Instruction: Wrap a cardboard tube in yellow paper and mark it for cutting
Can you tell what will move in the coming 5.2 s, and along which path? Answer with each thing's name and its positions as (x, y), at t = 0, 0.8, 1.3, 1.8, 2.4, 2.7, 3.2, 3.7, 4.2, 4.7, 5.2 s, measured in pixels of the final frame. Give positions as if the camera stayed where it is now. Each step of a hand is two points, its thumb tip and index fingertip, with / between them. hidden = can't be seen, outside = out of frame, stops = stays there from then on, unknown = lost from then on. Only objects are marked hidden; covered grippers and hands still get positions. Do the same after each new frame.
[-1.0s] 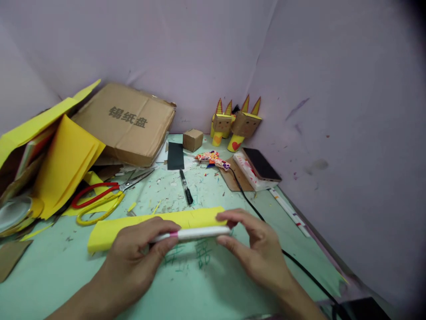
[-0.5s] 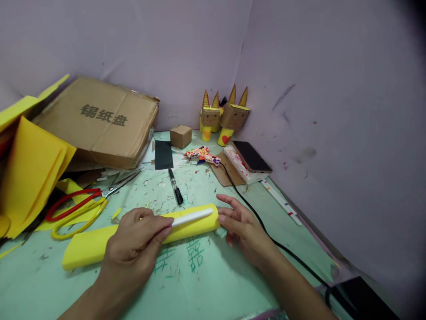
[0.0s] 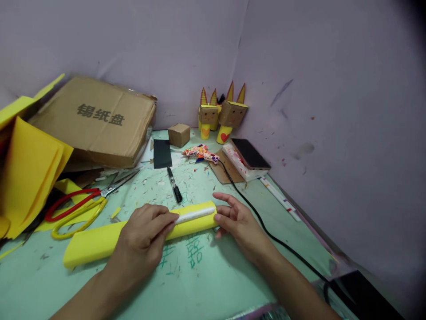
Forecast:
white marker pen with pink band: (189, 216) (190, 216) (181, 217) (172, 219) (183, 216) (184, 217) (180, 220) (179, 220) (180, 220) (179, 215) (129, 229)
right hand: (211, 216)/(213, 196) (212, 208)/(207, 201) (204, 237)/(205, 179) (211, 228)/(206, 182) (207, 223)/(205, 189) (203, 214)/(198, 205) (198, 215)/(199, 213) (197, 216)/(199, 213) (198, 217)/(199, 213) (198, 214)/(201, 205) (197, 213)/(205, 202)

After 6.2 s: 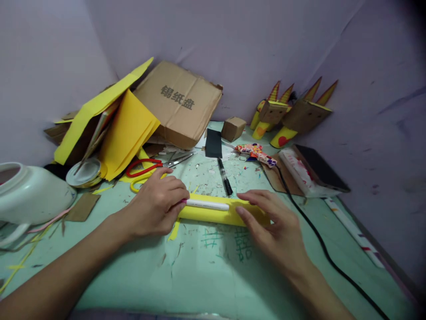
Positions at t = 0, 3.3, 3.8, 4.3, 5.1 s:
white marker pen with pink band: (201, 204) (199, 200) (196, 196) (151, 192) (156, 195)
left hand: (184, 201)/(190, 204) (182, 197)/(189, 202) (176, 198)/(186, 199) (137, 186)/(139, 189) (143, 193)/(149, 194)

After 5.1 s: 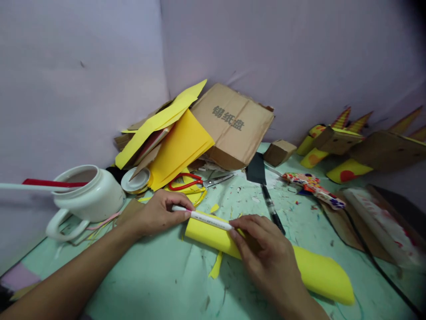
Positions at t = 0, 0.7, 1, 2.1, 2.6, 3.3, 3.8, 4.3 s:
right hand: (234, 232)/(229, 227) (232, 232)/(228, 228) (245, 236)/(241, 226) (253, 239)/(250, 238) (253, 239)/(250, 238) (236, 231)/(231, 226) stops

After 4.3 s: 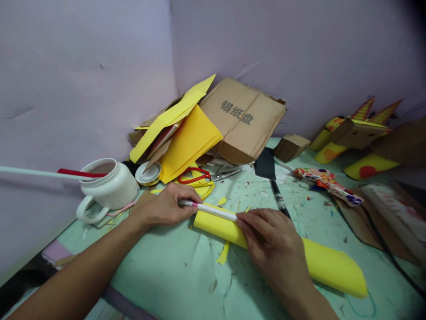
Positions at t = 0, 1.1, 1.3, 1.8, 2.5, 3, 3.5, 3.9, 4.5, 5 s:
white marker pen with pink band: (209, 210) (209, 210) (209, 210) (212, 204) (259, 220) (272, 224) (269, 222) (266, 223) (264, 226) (265, 227)
tube wrapped in yellow paper: (270, 245) (269, 245) (271, 245) (270, 241) (282, 244) (278, 245) (276, 244) (276, 245) (274, 246) (272, 247)
left hand: (198, 208)/(202, 206) (199, 207)/(203, 207) (200, 206)/(204, 207) (198, 204)/(202, 201) (247, 215)/(248, 219) (258, 218)/(261, 224) (256, 216)/(260, 221) (249, 218)/(255, 222) (248, 221)/(254, 226) (255, 218)/(257, 217)
right hand: (241, 221)/(236, 218) (242, 222)/(236, 218) (242, 223)/(237, 218) (285, 229)/(287, 210) (323, 247)/(323, 234) (308, 256)/(308, 234) (311, 250)/(306, 236) (314, 249)/(304, 235) (300, 242)/(291, 237) (298, 243)/(290, 239)

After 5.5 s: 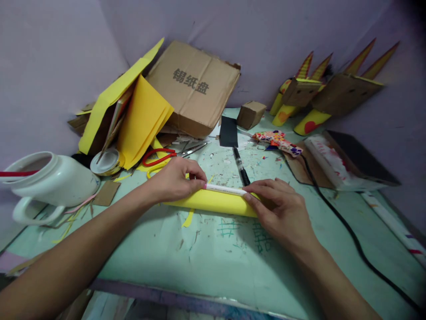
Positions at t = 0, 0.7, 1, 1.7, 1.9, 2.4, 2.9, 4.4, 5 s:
white marker pen with pink band: (218, 188) (218, 189) (218, 188) (237, 186) (235, 195) (256, 190) (269, 184) (262, 197) (261, 197)
tube wrapped in yellow paper: (224, 203) (223, 203) (223, 202) (233, 201) (233, 202) (234, 195) (240, 195) (239, 199) (238, 200)
left hand: (206, 184)/(205, 188) (206, 184)/(205, 188) (206, 186)/(208, 190) (216, 181)/(223, 185) (220, 190)/(230, 194) (231, 192)/(245, 191) (256, 186)/(258, 185) (252, 195)/(265, 198) (254, 196)/(258, 199)
right hand: (246, 194)/(241, 192) (247, 194)/(241, 192) (247, 194)/(242, 192) (282, 190)/(274, 177) (257, 201)/(245, 191) (340, 198)/(328, 193) (297, 210)/(288, 198) (284, 190)/(285, 208) (284, 190)/(284, 208)

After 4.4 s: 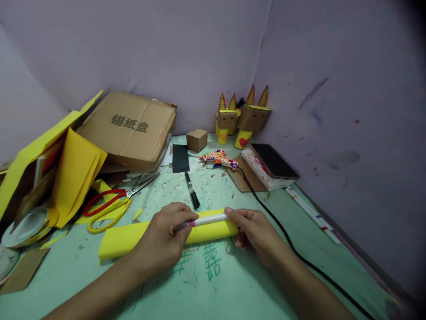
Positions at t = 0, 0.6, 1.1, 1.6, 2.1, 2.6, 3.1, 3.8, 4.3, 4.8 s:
right hand: (222, 208)/(226, 225) (223, 208)/(226, 224) (223, 208)/(226, 225) (223, 209)/(226, 225) (224, 209)/(226, 225) (235, 206)/(225, 218) (234, 218)/(233, 221) (232, 213)/(231, 223) stops

